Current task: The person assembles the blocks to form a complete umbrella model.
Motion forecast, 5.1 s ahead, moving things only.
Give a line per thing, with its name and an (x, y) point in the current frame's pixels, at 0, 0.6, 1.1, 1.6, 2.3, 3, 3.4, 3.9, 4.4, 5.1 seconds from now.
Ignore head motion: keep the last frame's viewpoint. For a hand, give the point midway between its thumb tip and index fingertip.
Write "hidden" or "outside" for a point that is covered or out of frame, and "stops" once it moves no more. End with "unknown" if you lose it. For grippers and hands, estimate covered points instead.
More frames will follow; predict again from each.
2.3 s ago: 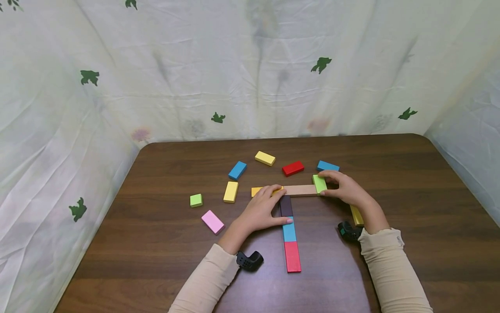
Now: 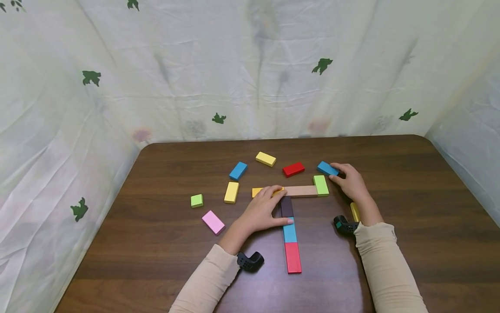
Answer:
blue rectangular block: (328, 169) (325, 165) (319, 164) (313, 164) (312, 166) stops

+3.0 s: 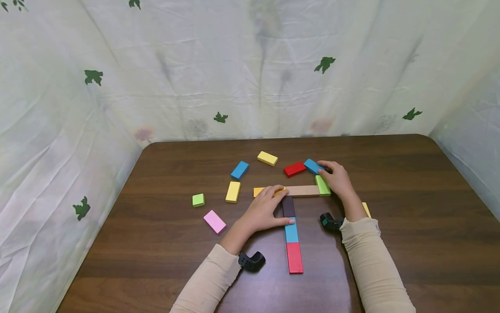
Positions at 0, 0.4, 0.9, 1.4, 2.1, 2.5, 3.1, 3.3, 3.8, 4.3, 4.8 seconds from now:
dark red rectangular block: (295, 169) (295, 169) (295, 169) (295, 169) (295, 169) (295, 169) (294, 169) (293, 168) (294, 160) stops
right hand: (311, 166) (312, 166) (313, 166) (307, 162) (290, 162) (287, 165) (286, 168) (285, 167) (286, 161) stops

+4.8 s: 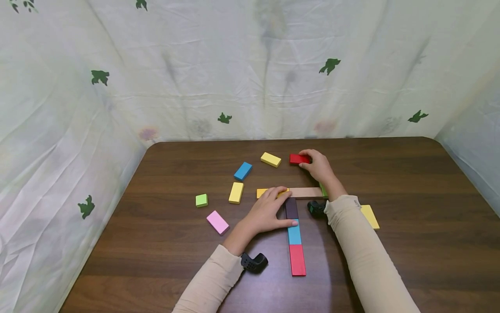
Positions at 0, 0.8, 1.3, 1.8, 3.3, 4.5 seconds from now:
right hand: (292, 159) (293, 158) (293, 158) (296, 149) (307, 176) (307, 177)

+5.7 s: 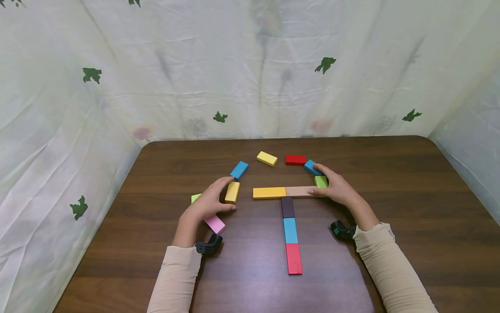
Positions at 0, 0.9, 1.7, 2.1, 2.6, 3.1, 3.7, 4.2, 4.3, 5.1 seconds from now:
yellow rectangular block: (232, 192) (237, 187) (247, 187) stops
blue rectangular block: (239, 170) (239, 170) (239, 170) (239, 170) (239, 170) (239, 170) (239, 170) (239, 170) (239, 170) (249, 164)
left hand: (228, 191) (232, 186) (242, 187) (242, 187) (243, 189) (242, 186) (234, 166) (232, 169) (232, 169) (241, 165)

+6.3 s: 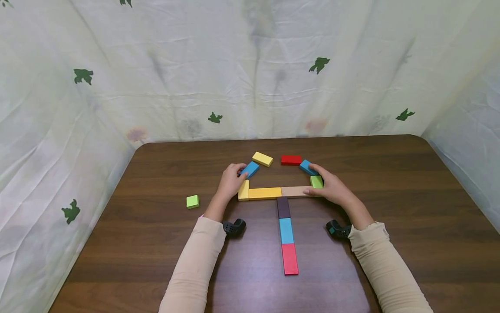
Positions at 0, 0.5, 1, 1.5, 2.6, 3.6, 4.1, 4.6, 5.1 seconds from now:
left hand: (240, 169) (241, 169) (249, 160) (252, 156) (257, 158) stops

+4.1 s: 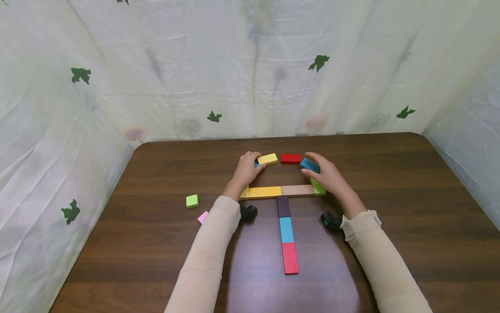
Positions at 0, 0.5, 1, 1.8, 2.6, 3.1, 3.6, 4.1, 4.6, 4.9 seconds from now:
left hand: (256, 160) (256, 160) (256, 160) (257, 161) (257, 156) (245, 149) (222, 174) (207, 206) (202, 221) (204, 224)
right hand: (295, 162) (290, 158) (287, 158) (287, 160) (285, 155) (296, 146) (321, 165) (338, 193) (345, 207) (347, 211)

